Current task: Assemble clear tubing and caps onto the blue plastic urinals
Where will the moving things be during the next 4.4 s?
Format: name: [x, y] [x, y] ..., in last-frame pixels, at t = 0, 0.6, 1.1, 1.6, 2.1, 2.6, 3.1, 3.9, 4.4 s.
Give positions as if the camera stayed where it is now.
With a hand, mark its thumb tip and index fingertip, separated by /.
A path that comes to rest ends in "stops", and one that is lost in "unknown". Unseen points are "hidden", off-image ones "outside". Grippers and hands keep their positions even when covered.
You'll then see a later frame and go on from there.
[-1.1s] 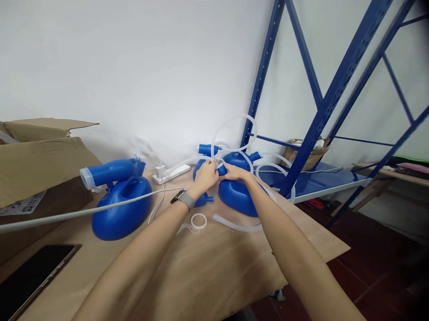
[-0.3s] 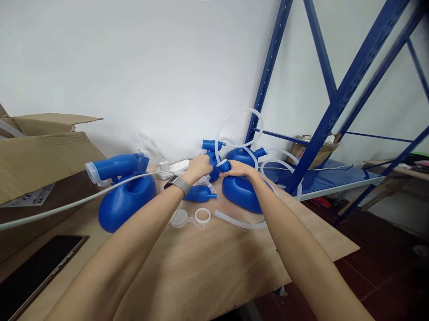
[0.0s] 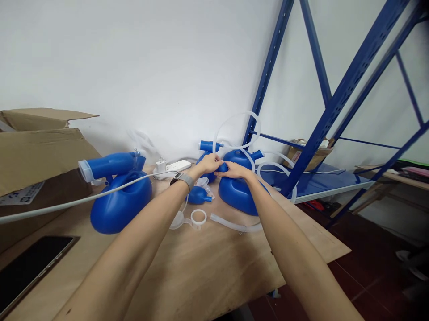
white plastic ring: [221, 163] [220, 167] [214, 174] [217, 169] [215, 171] [215, 173] [213, 169] [168, 217] [178, 223]
left hand: [225, 162]/[222, 161] [224, 172]/[216, 173] [223, 171]/[215, 173] [222, 169]/[216, 173] [222, 165]/[218, 167] [223, 169]/[217, 176] [215, 170]/[213, 175] [151, 223]/[162, 228] [171, 232]/[179, 230]
right hand: [214, 174]/[218, 169] [214, 181]/[212, 174] [214, 183]/[211, 175] [214, 182]/[214, 175] [215, 182]/[215, 175] [215, 183]/[214, 176] [218, 186]/[217, 177] [182, 235]/[177, 218] [181, 221]/[179, 210]

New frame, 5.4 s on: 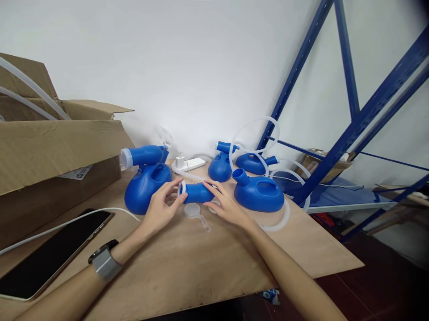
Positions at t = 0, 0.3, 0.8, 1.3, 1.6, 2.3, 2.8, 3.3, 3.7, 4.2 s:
blue plastic urinal jug: [259, 193] [259, 193] [259, 193] [259, 193] [259, 193] [259, 193] [259, 193] [259, 193] [257, 193] [245, 197]
blue funnel cup with handle: [198, 193] [203, 196] [197, 209] [202, 217] [182, 193] [186, 197] [189, 210] stops
white plastic ring: [183, 191] [184, 193] [180, 207] [185, 220] [162, 188] hidden hidden hidden hidden hidden
white plastic ring: [216, 210] [216, 210] [216, 210] [216, 210] [216, 210] [221, 191] [228, 190] [222, 191] [224, 177] [226, 176]
left hand: [186, 192]/[184, 179] [188, 197]/[186, 184] [184, 206]/[185, 189] [193, 229]/[198, 199] [169, 181]/[168, 184] [187, 197]/[194, 184] [223, 201]/[231, 201] [220, 201]/[236, 196] [226, 184]/[229, 174] [234, 184]/[231, 172]
right hand: [206, 203]/[202, 181] [208, 202]/[206, 184] [211, 216]/[200, 189] [213, 207]/[194, 202] [215, 191]/[215, 189] [221, 195]/[218, 183] [221, 199]/[228, 177] [220, 201]/[224, 181] [255, 179]/[262, 171] [245, 185]/[246, 177]

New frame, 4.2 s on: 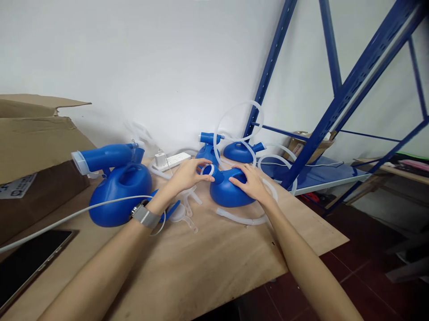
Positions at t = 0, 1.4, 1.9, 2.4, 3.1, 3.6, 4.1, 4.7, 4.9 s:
blue funnel cup with handle: [166, 208] [166, 208] [166, 208] [153, 197] [157, 202] [152, 210] [152, 211] [154, 218] [159, 211]
white plastic ring: hidden [137, 219] hidden hidden [179, 192] [169, 185] [167, 185] [164, 193] hidden
white plastic ring: [208, 170] [209, 180] [212, 167] stops
left hand: [216, 178]/[213, 164] [215, 161]/[221, 168] [179, 227]/[188, 198] [162, 202]/[170, 188] [160, 186]/[155, 187] [151, 183]/[149, 193] [148, 184]/[146, 197] [157, 197]/[149, 196] [168, 186]/[177, 167]
right hand: [230, 177]/[231, 168] [223, 180]/[226, 172] [234, 170]/[236, 163] [187, 203]/[186, 183] [195, 188]/[197, 180] [192, 176]/[193, 167] [178, 177]/[178, 176] [199, 164]/[208, 159] [191, 176]/[195, 166]

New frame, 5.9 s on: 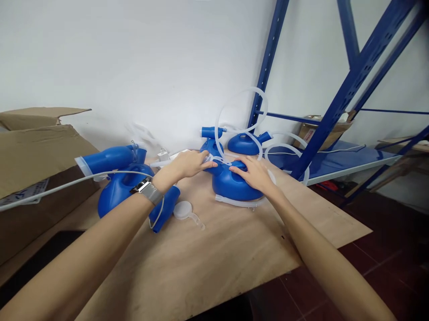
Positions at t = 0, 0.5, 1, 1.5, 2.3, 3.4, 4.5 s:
blue plastic urinal jug: [235, 182] [230, 183] [227, 183] [225, 181] [224, 182] [225, 182] [234, 172]
blue funnel cup with handle: [165, 207] [165, 207] [165, 207] [165, 207] [165, 207] [165, 207] [163, 195]
left hand: [218, 164]/[209, 158] [210, 177]/[198, 158] [206, 178]/[199, 156] [197, 173]/[197, 158] [207, 161]/[202, 167] [205, 163]/[204, 163] [167, 199]/[163, 181]
right hand: [230, 166]/[232, 161] [224, 166]/[227, 161] [220, 166]/[223, 162] [217, 166]/[220, 161] [210, 166]/[221, 166] [210, 166]/[224, 169] [225, 205]/[223, 199]

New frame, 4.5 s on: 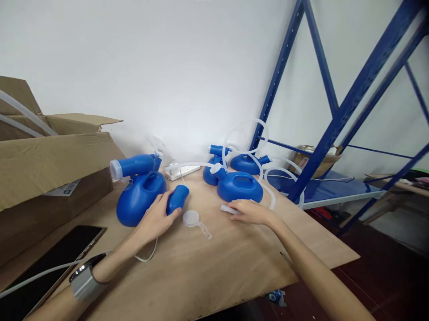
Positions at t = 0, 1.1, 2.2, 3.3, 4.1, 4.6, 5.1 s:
blue funnel cup with handle: [176, 201] [180, 216] [173, 200] [176, 205] [176, 202] stops
white plastic ring: hidden [188, 200] [156, 189] [153, 206] [155, 203] [152, 204] [156, 205]
clear tubing with cap: [272, 198] [263, 201] [263, 201] [263, 200] [258, 191] [256, 182] [260, 182]
left hand: [180, 205]/[176, 189] [180, 232]/[183, 194] [177, 199]/[166, 190] [180, 206]/[168, 196] [176, 196]/[166, 196] [173, 192]/[165, 195] [175, 197]/[169, 197]
right hand: [230, 217]/[227, 212] [204, 209]/[200, 201] [199, 217]/[202, 213] [206, 207]/[206, 206] [237, 193]/[237, 209] [228, 179]/[223, 186] [235, 180]/[223, 175]

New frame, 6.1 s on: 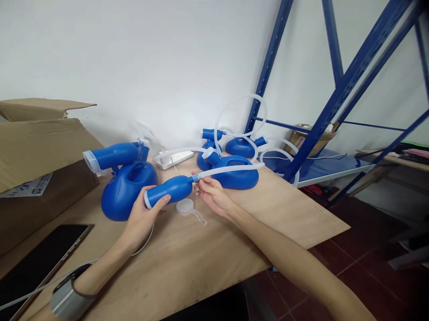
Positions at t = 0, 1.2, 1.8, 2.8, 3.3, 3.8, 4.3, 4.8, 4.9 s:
white plastic ring: [147, 200] [146, 198] [150, 199] [151, 200] [152, 201] [154, 202] stops
clear tubing with cap: [260, 166] [262, 167] [262, 170] [262, 170] [263, 173] stops
left hand: [170, 192]/[161, 187] [168, 192]/[155, 184] [171, 195]/[159, 185] [172, 197]/[160, 186] [173, 199]/[160, 186] stops
right hand: [197, 181]/[194, 177] [203, 176]/[194, 181] [202, 177]/[198, 190] [198, 182]/[202, 192] [197, 182]/[203, 193] [197, 186]/[206, 193] [194, 186]/[203, 195] [196, 183]/[202, 192] [197, 182]/[201, 191]

